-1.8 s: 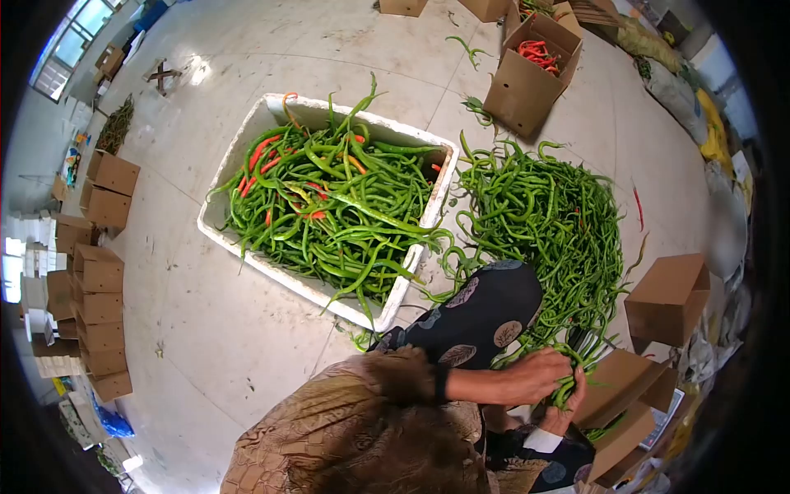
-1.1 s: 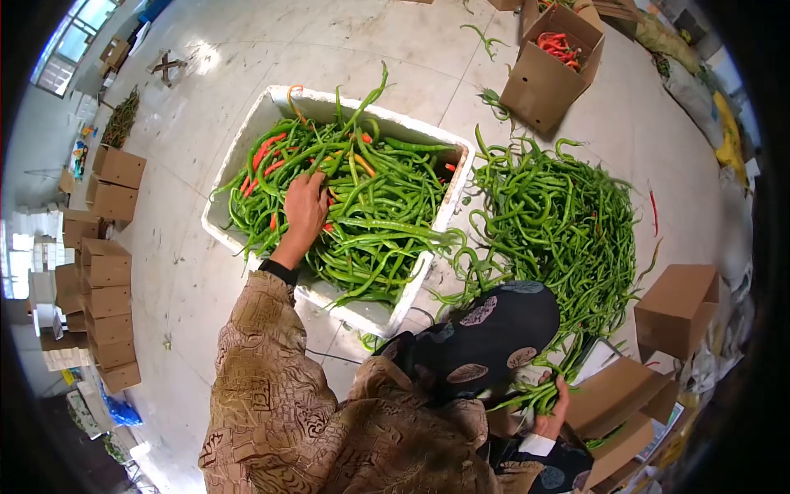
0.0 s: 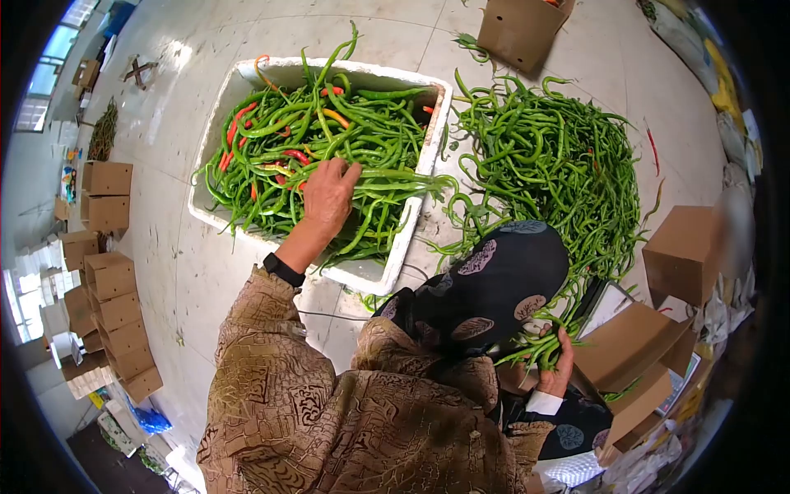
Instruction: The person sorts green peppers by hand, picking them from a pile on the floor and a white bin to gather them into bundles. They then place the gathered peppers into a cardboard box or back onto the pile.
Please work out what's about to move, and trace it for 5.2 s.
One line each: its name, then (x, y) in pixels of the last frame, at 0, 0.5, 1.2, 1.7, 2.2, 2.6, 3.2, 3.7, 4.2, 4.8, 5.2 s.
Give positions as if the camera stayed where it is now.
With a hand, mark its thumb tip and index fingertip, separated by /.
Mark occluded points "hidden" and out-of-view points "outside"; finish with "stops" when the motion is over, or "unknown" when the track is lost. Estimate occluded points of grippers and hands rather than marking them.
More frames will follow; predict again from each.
bunch of green peppers: (538, 350) (535, 346) (543, 354) (600, 358) (612, 375) (608, 387) (609, 408) (603, 399) (592, 394) (591, 411) (598, 407)
long green pepper: (383, 175) (362, 141) hidden hidden hidden hidden hidden hidden hidden hidden hidden
left hand: (345, 185)/(356, 169) (302, 177)/(298, 164) (271, 151)/(248, 125) (598, 356)/(602, 341) (591, 383)/(603, 366) (604, 370)/(603, 369) (581, 369)/(583, 358) (599, 397)/(598, 386) (590, 384)/(584, 382) (589, 412)/(589, 396) (605, 395)/(605, 382)
right hand: (562, 329)/(555, 322) (560, 327)/(554, 320) (571, 338)/(566, 329) (616, 362)/(608, 338) (610, 385)/(620, 360) (605, 394)/(615, 373) (612, 418)/(621, 389) (603, 410)/(609, 391) (590, 401)/(592, 388) (589, 423)/(598, 401) (601, 423)/(612, 396)

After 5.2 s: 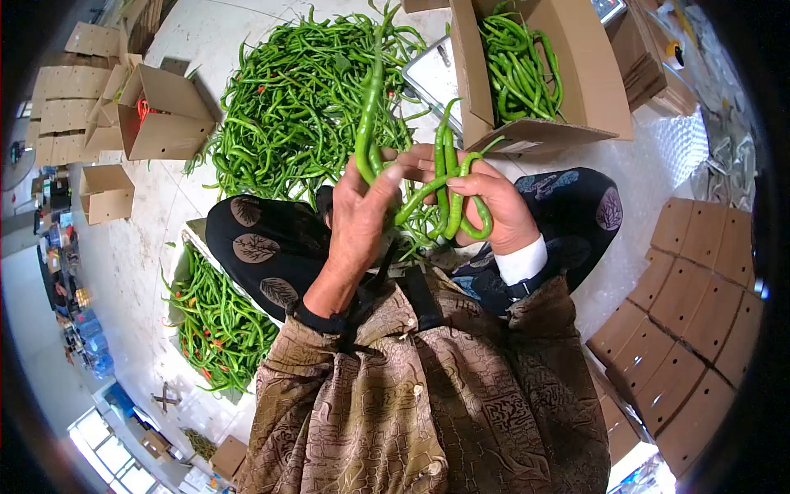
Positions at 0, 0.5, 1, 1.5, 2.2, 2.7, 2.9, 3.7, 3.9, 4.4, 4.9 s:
bunch of green peppers: (426, 179) (435, 173) (412, 168) (386, 168) (356, 182) (398, 43) (517, 10) hidden hidden hidden hidden
curved green peppers: hidden hidden hidden (430, 155) (463, 153) (443, 209) (444, 210) hidden hidden hidden hidden
left hand: (391, 171)/(393, 158) (430, 196)/(421, 177) (419, 183)/(419, 176) (399, 189)/(400, 163) (380, 188)/(381, 170) (429, 60)/(428, 60) outside (328, 189)/(322, 185) (345, 174)/(339, 168) (338, 146)/(321, 125) (340, 145)/(333, 132)
right hand: (455, 179)/(420, 147) (463, 158)/(440, 135) (442, 174)/(419, 138) (437, 172)/(418, 154) (467, 148)/(450, 131) (437, 209)/(433, 205) (442, 212)/(439, 208) (410, 181)/(415, 171) (406, 165)/(416, 157) (386, 150)/(396, 139) (358, 136)/(367, 132)

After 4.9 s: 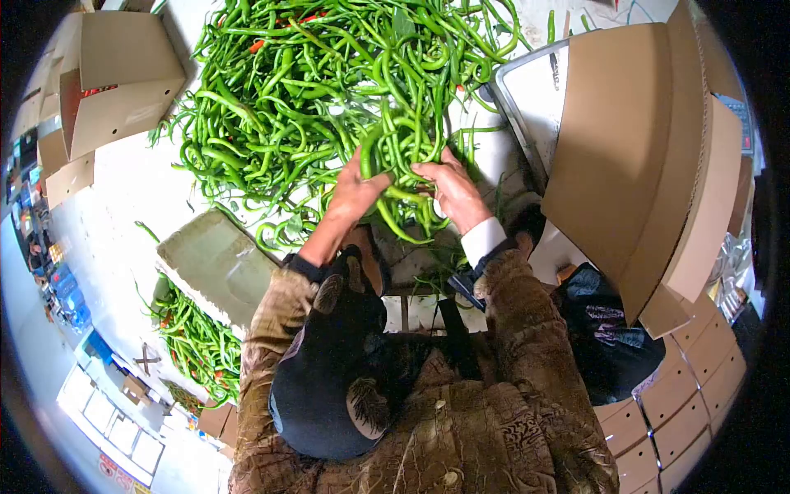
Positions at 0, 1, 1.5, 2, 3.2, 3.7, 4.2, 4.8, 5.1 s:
large bunch of green peppers: (397, 167) (386, 158) (334, 149) (169, 301) (480, 441) (476, 407) (463, 420) (462, 415) (462, 423)
left hand: (389, 177)/(374, 142) (393, 165)/(352, 140) (343, 173)/(339, 140) (120, 343)/(160, 181) (492, 449)/(492, 414) (488, 430)/(485, 387) (459, 425)/(477, 383) (437, 444)/(481, 393) (400, 447)/(447, 382)
right hand: (419, 168)/(424, 150) (402, 169)/(414, 153) (381, 204)/(360, 154) (501, 398)/(506, 350) (522, 448)/(523, 433) (520, 398)/(507, 383) (530, 427)/(526, 402) (501, 418)/(495, 392) (534, 415)/(521, 393)

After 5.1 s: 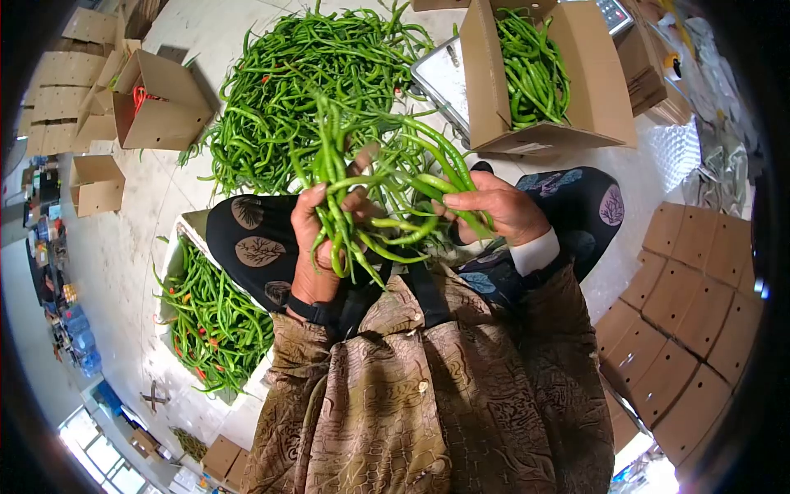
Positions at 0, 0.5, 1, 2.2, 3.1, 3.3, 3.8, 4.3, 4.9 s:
large bunch of green peppers: (377, 198) (411, 183) (395, 169) (415, 186) (533, 145) (565, 143) (474, 188) (429, 193) (459, 164)
left hand: (317, 188)/(347, 142) (333, 190)/(357, 159) (372, 181)/(384, 153) (406, 199)/(416, 183) (399, 197)/(409, 200) (370, 187)/(382, 185) (370, 180)/(386, 166) (391, 174)/(415, 161) (420, 216)/(424, 201)
right hand: (449, 195)/(435, 191) (468, 190)/(450, 180) (431, 180)/(429, 180) (436, 185)/(435, 174) (489, 162)/(499, 163) (528, 161)/(541, 148) (458, 215)/(459, 207) (419, 225)/(433, 177) (468, 157)/(455, 150)

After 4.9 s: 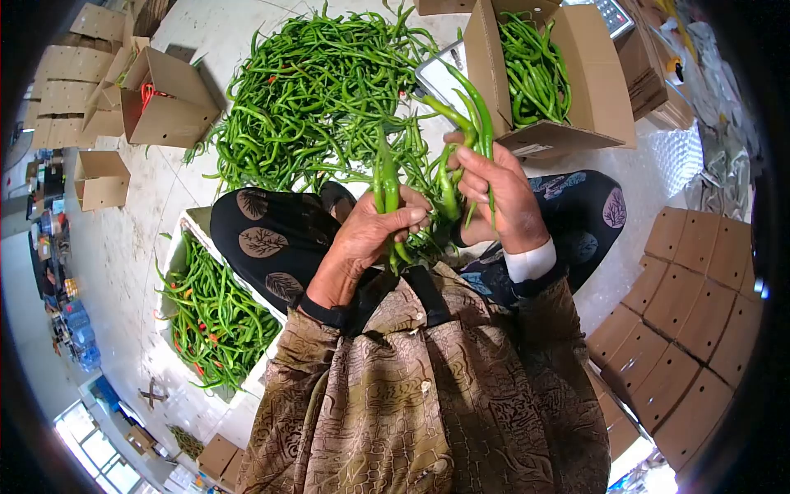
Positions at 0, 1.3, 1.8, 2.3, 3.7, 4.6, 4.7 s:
large bunch of green peppers: (459, 161) (466, 158) (465, 159) (454, 168) (625, 76) (563, 164) (524, 167)
long curved green pepper: hidden hidden hidden hidden (463, 168) (422, 141) (484, 172)
left hand: (421, 211)/(425, 197) (428, 172)/(424, 142) (403, 148)/(406, 129) (394, 131)/(400, 120) (465, 181)/(459, 178) (419, 240)/(411, 222) (431, 249)/(439, 223)
right hand: (468, 152)/(455, 146) (458, 180)/(441, 162) (448, 190)/(439, 169) (448, 173)/(432, 158) (647, 121)/(627, 93) (547, 174)/(537, 162) (514, 179)/(504, 162)

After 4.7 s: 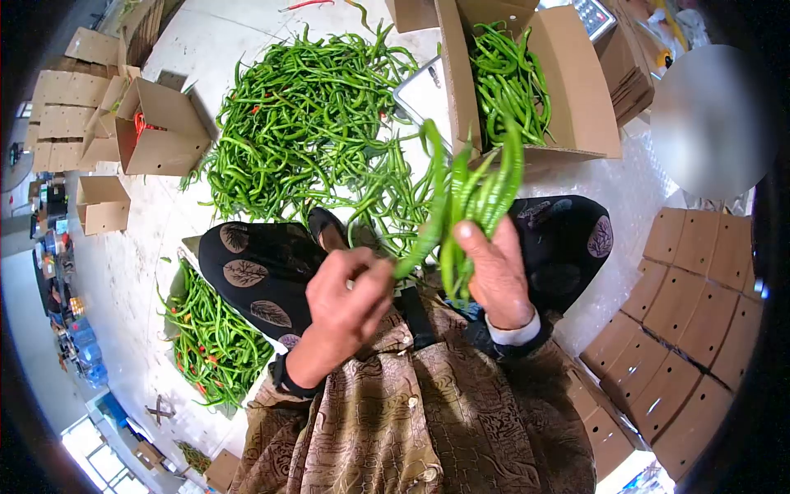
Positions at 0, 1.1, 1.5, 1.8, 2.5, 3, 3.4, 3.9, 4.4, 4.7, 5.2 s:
large bunch of green peppers: (475, 204) (461, 156) (624, 23) (584, 14) (509, 51) hidden hidden hidden hidden hidden hidden
few green peppers: hidden hidden hidden hidden hidden (526, 51) (548, 7) (486, 22) outside (504, 9) (338, 156)
left hand: (385, 289)/(387, 266) (316, 265)/(322, 252) (226, 241)/(233, 227) (197, 198)/(202, 190) (257, 207)/(262, 202) (255, 211)/(260, 206) (262, 217)/(265, 212) (257, 220)/(261, 216) (256, 224)/(259, 218) (259, 134)/(260, 111) (316, 156)/(325, 136)
right hand: (460, 220)/(453, 200) (462, 173)/(438, 138) (605, 23)/(601, 4) (567, 14)/outside (535, 62)/(539, 69) (530, 67)/(538, 65) (542, 8)/(540, 3) (493, 33)/(499, 30) outside (514, 9)/(506, 27) (379, 178)/(378, 150)

